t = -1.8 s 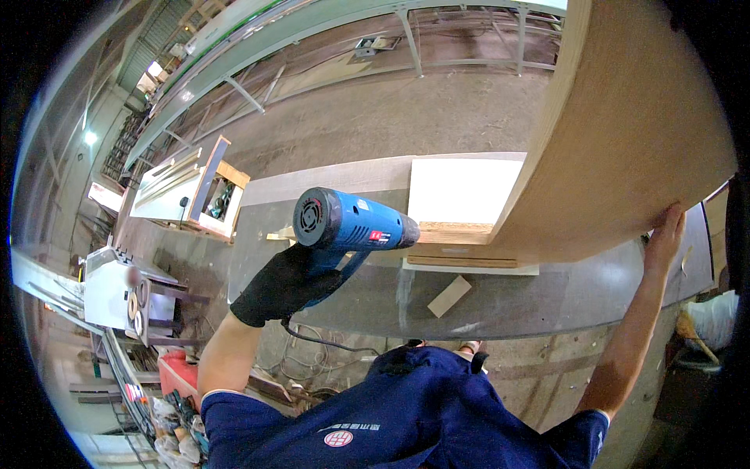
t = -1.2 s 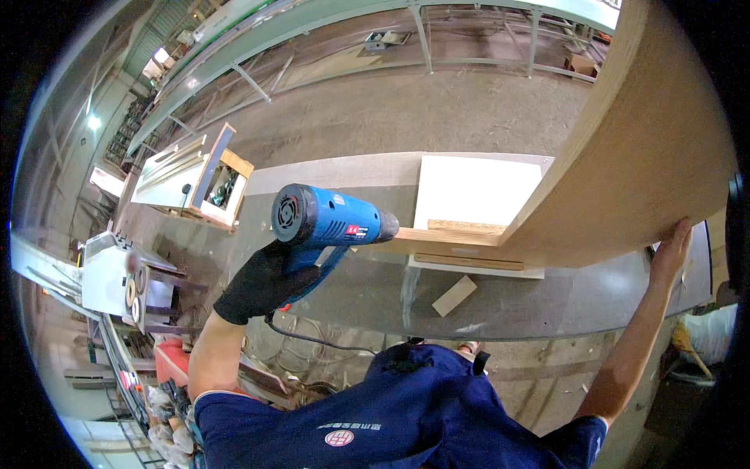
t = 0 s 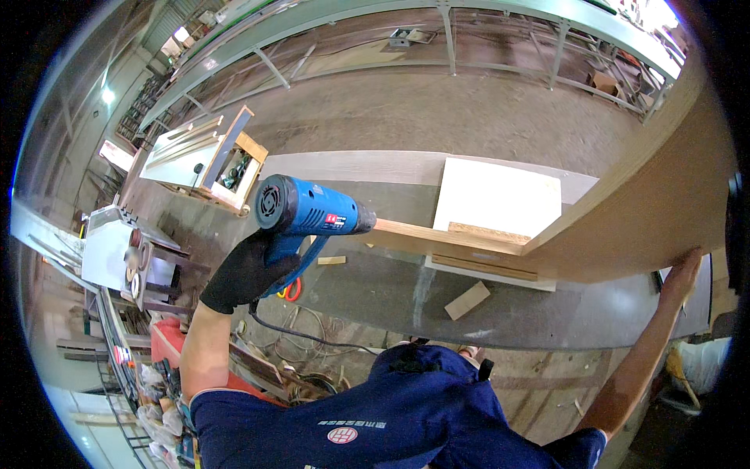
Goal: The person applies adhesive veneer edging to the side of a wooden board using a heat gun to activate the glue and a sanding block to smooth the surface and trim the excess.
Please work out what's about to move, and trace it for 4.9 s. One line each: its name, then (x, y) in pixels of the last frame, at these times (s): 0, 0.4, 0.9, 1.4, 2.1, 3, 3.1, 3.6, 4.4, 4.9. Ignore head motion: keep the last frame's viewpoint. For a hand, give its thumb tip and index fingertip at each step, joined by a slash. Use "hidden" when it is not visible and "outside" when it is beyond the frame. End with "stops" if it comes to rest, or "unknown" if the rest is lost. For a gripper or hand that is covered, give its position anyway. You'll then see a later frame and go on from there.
blue heat gun: (307, 215) (301, 214) (321, 213) (341, 213) (408, 216) (461, 217) (454, 217) (366, 216) (240, 280) (351, 279)
left hand: (296, 265)/(289, 225) (290, 263)/(285, 221) (306, 262)/(303, 223) (323, 262)/(323, 226) (386, 271)/(393, 230) (429, 275)/(438, 228) (425, 274)/(434, 229) (347, 273)/(349, 234) (252, 316)/(256, 302) (356, 309)/(343, 300)
right hand: (697, 253)/(693, 239) (698, 254)/(696, 241) (701, 253)/(696, 239) (701, 252)/(697, 238) (699, 249)/(694, 233) (698, 246)/(693, 231) (698, 246)/(694, 229) (699, 248)/(695, 234) (705, 253)/(706, 239) (719, 250)/(714, 232)

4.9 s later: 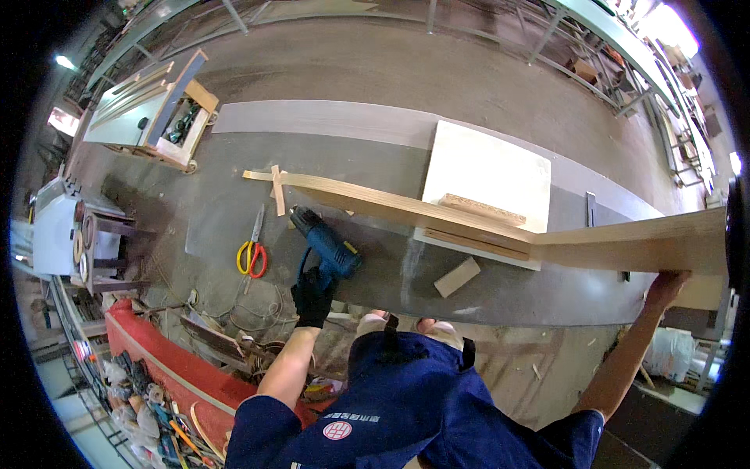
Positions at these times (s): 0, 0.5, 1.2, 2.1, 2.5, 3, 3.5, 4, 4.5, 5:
tan sanding block: (457, 277) (459, 274) (512, 256) (524, 237) (519, 236) (457, 218) (440, 223) (401, 212) (356, 206) (503, 236)
left hand: (333, 282)/(318, 271) (451, 288)/(442, 268) (502, 251)/(483, 214) (519, 233)/(494, 205) (517, 230)/(492, 200) (448, 236)/(449, 202) (442, 222)/(425, 193) (407, 230)/(398, 203) (353, 221)/(340, 195) (494, 254)/(484, 208)
right hand: (690, 272)/(687, 254) (678, 265)/(679, 249) stops

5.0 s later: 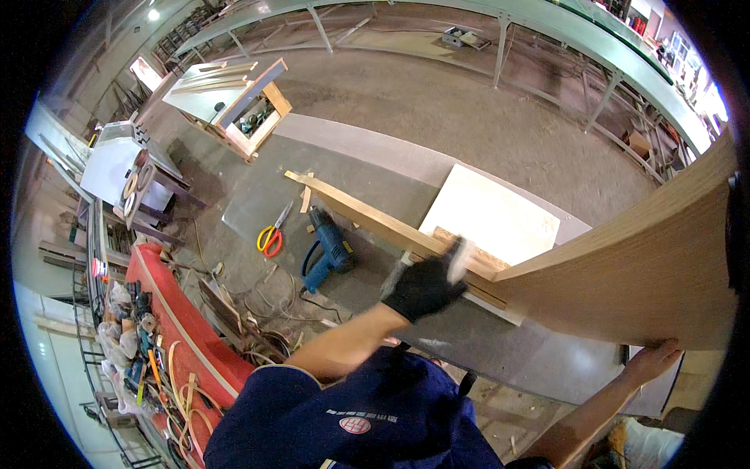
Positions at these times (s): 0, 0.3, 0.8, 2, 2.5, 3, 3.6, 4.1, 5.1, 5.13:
tan sanding block: (458, 261) (414, 233) (393, 217) (381, 214) (440, 247) (455, 252) (485, 272) (476, 281) (462, 276) (465, 276)
left hand: (457, 284)/(456, 239) (432, 262)/(423, 222) (405, 238)/(389, 202) (401, 241)/(382, 204) (457, 275)/(439, 233) (472, 286)/(456, 237) (484, 296)/(474, 248) (465, 286)/(478, 257) (460, 276)/(463, 250) (462, 275)/(464, 248)
right hand: (676, 342)/(682, 330) (673, 348)/(680, 333) (677, 342)/(681, 330) (681, 345)/(684, 332) (681, 348)/(689, 334) (679, 341)/(685, 333) (677, 344)/(675, 330) (673, 330)/(675, 319) (668, 311)/(673, 308) (668, 310)/(674, 307)

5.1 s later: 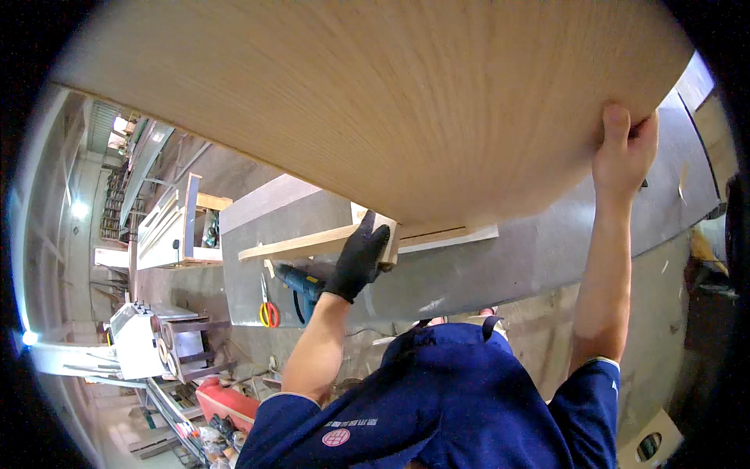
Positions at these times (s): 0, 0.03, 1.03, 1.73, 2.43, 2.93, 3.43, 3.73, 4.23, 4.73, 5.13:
blue heat gun: (302, 286) (302, 286) (302, 286) (307, 281) (266, 305) (242, 306) (252, 288) (248, 285) (243, 283) (241, 281) (237, 279)
tan sanding block: (386, 240) (388, 238) (387, 282) (377, 283) stops
left hand: (393, 239)/(384, 215) (394, 237)/(384, 213) (394, 285)/(391, 279) (330, 296)/(319, 287) (293, 327)/(278, 319) (274, 342)/(270, 325) (281, 331)/(267, 303) (275, 325)/(265, 300) (268, 321)/(259, 297) (267, 322)/(257, 294) (261, 318)/(254, 298)
right hand: (606, 96)/(618, 89) (605, 95)/(617, 87) (660, 104)/(651, 93) (630, 116)/(634, 107) (635, 135)/(636, 126) stops

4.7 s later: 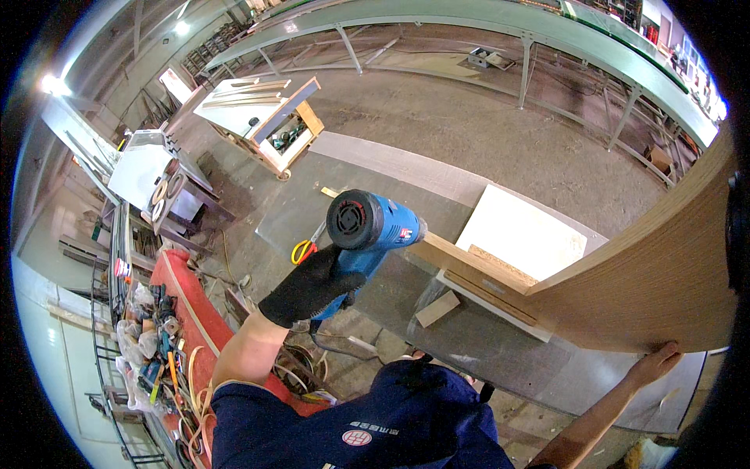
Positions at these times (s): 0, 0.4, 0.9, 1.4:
blue heat gun: (371, 230) (364, 223) (351, 218) (341, 210)
left hand: (361, 285)/(360, 248) (353, 276)/(351, 249) (346, 264)/(344, 252) (337, 260)/(337, 240)

